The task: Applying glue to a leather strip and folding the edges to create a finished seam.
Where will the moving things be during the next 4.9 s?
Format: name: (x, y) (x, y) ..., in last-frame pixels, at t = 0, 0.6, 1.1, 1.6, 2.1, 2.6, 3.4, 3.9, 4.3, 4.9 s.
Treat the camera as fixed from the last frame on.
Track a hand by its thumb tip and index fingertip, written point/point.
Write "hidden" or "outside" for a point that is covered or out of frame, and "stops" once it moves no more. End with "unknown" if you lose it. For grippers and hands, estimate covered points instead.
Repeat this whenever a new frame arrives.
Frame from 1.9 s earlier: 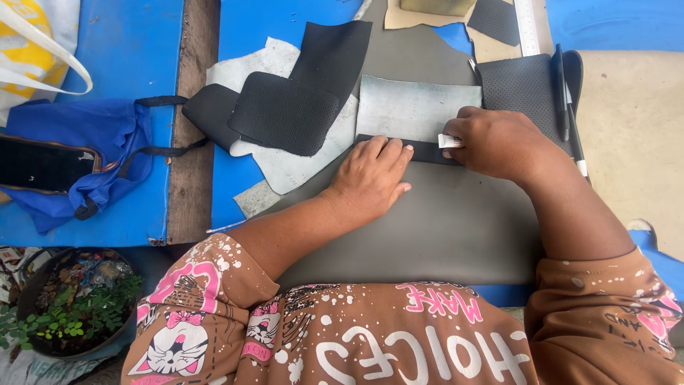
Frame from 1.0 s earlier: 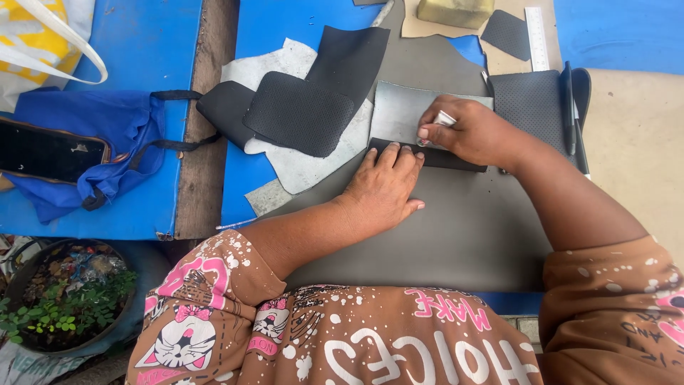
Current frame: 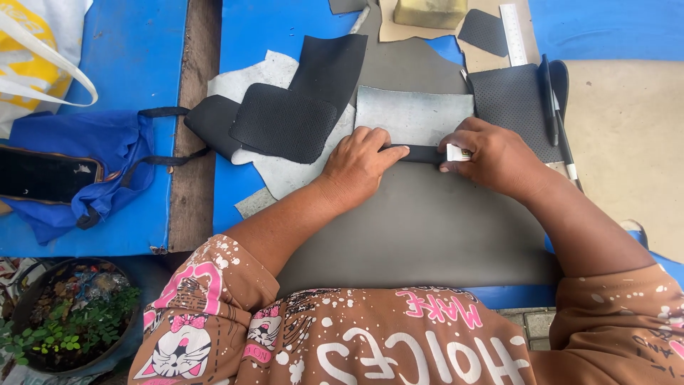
rectangular black leather piece with pale backing: (414, 128) (412, 139) (418, 161) (409, 149) (410, 141) (414, 145) (413, 149) (413, 142) (401, 145) (406, 157)
small white glue tube: (457, 153) (466, 110) (381, 119) (419, 119) (469, 136) (445, 137) (406, 113) (447, 112) (424, 160) (441, 150)
left hand: (389, 157)/(398, 153) (412, 201)/(408, 155) (409, 202)/(407, 159) (407, 203)/(407, 159) (399, 188)/(407, 156) (402, 162)/(404, 149) (401, 188)/(402, 150) (401, 185)/(402, 149) (398, 180)/(399, 154) (379, 157)/(385, 148)
right hand: (444, 168)/(445, 147) (445, 117)/(464, 116) (361, 126)/(362, 124) (398, 127)/(398, 124) (451, 148)/(448, 140) (435, 150)/(440, 141) (385, 124)/(388, 121) (432, 123)/(430, 111) (421, 154)/(419, 152) (429, 157)/(429, 147)

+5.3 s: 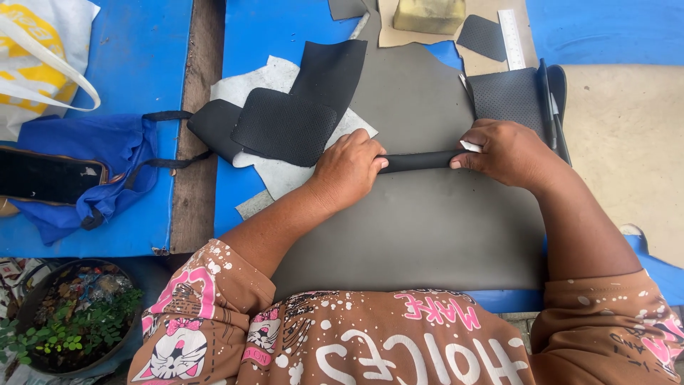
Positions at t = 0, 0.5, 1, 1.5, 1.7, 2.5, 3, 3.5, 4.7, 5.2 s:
rectangular black leather piece with pale backing: (417, 161) (419, 149) (417, 159) (417, 158) (415, 156) (413, 168) (411, 151) (406, 121) (421, 112) (418, 107)
small white glue tube: (471, 147) (476, 140) (463, 155) (457, 156) (457, 153) (458, 168) (437, 196) (449, 178) (439, 191) (451, 158)
left hand: (379, 161)/(379, 156) (382, 154)/(375, 157) (381, 165)/(385, 158) (385, 167)/(392, 153) (386, 169)/(391, 156) (369, 143)/(373, 140) (376, 141)/(386, 114) (389, 176)/(385, 169) (403, 203)/(398, 194) (385, 188)/(394, 182)
right hand: (456, 160)/(460, 150) (458, 159)/(469, 143) (444, 168)/(449, 149) (443, 164)/(444, 150) (441, 159)/(443, 145) (443, 178)/(454, 167) (441, 209)/(440, 184) (432, 190)/(444, 171) (433, 209)/(433, 191) (427, 172)/(433, 159)

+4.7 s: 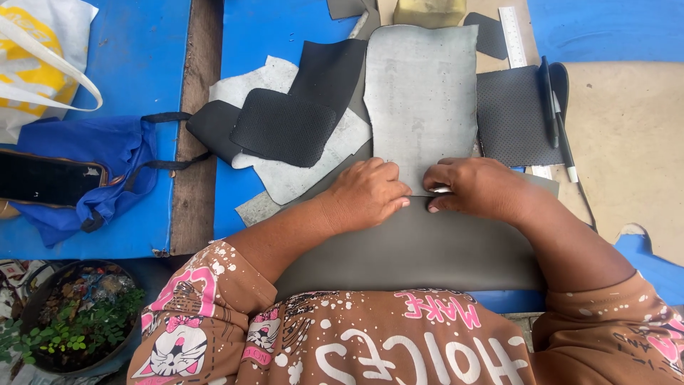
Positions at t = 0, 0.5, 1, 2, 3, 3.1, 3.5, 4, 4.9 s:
rectangular black leather piece with pale backing: (422, 110) (419, 106) (421, 103) (421, 106) (421, 99) (423, 99) (421, 114) (422, 122) (418, 127)
small white glue tube: (440, 189) (452, 157) (401, 180) (465, 163) (455, 164) (455, 164) (448, 185) (449, 185) (460, 142)
left hand: (404, 201)/(399, 193) (387, 187)/(395, 181) (372, 180)/(405, 151) (384, 202)/(393, 185) (394, 171)/(391, 180) (396, 177)/(405, 169) (398, 179)/(395, 184) (412, 234)/(422, 197) (412, 239)/(420, 201)
right hand: (434, 207)/(434, 189) (428, 171)/(435, 157) (385, 191)/(384, 176) (453, 173)/(453, 172) (456, 176)/(452, 171) (458, 176)/(454, 171) (452, 195)/(458, 191) (441, 193)/(452, 188) (444, 142)/(456, 146)

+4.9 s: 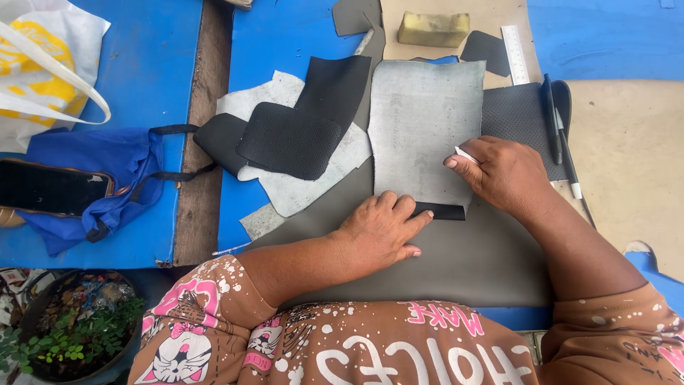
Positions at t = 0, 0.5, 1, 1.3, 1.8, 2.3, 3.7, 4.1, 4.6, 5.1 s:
rectangular black leather piece with pale backing: (424, 139) (428, 132) (430, 130) (429, 136) (429, 131) (427, 127) (429, 126) (428, 127) (427, 123) (426, 119)
small white glue tube: (466, 155) (460, 176) (413, 190) (465, 187) (461, 194) (463, 182) (414, 164) (466, 170) (468, 182) (461, 176)
left hand: (417, 252)/(426, 214) (421, 256)/(424, 201) (420, 261)/(408, 212) (422, 262)/(429, 206) (394, 216)/(396, 208) (391, 184)/(383, 183) (423, 253)/(417, 191) (421, 252)/(416, 194) (398, 191)/(399, 187) (390, 168)/(384, 168)
right hand: (450, 155)/(462, 159) (449, 194)/(456, 183) (403, 200)/(398, 188) (451, 201)/(446, 196) (456, 213)/(450, 200) (455, 195)/(459, 185) (392, 182)/(395, 166) (446, 181)/(448, 172) (457, 192)/(457, 181) (455, 184)/(454, 169)

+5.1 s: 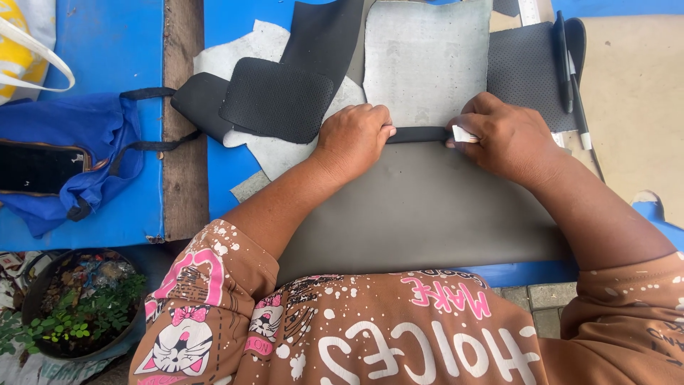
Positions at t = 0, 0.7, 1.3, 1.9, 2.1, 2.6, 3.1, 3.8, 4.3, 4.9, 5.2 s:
rectangular black leather piece with pale backing: (425, 72) (417, 98) (420, 94) (418, 95) (419, 95) (416, 92) (416, 101) (415, 99) (412, 103) stops
small white glue tube: (464, 135) (484, 131) (395, 129) (496, 129) (462, 151) (460, 128) (457, 135) (425, 116) (436, 106) stops
left hand: (386, 130)/(380, 130) (413, 197)/(415, 158) (419, 213)/(411, 171) (404, 177)/(403, 170) (393, 175)/(402, 158) (381, 143)/(374, 142) (412, 195)/(411, 160) stops
right hand: (457, 144)/(456, 127) (457, 144)/(465, 119) (370, 151)/(372, 135) (475, 138)/(469, 134) (454, 167)/(456, 150) (451, 143)/(458, 133) (453, 152)/(460, 138) (421, 130)/(423, 115) (430, 120)/(427, 104) stops

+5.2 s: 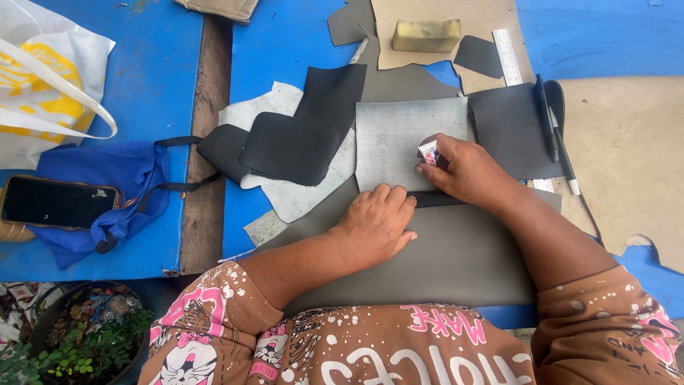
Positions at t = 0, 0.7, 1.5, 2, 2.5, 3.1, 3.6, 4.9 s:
small white glue tube: (429, 153) (427, 154) (431, 153) (391, 170) (455, 162) (459, 174) (452, 195) (454, 179)
left hand: (408, 237)/(407, 202) (407, 236)/(407, 202) (410, 238)/(409, 200) (415, 251)/(409, 204) (412, 241)/(407, 199) (380, 181)/(378, 171) (413, 222)/(414, 192) (398, 194)/(404, 189)
right hand: (424, 165)/(426, 154) (423, 165)/(433, 164) (424, 163)/(427, 155) (378, 192)/(381, 170) (446, 178)/(448, 165) (457, 186)/(450, 169) (453, 204)/(443, 186) (442, 200)/(442, 178)

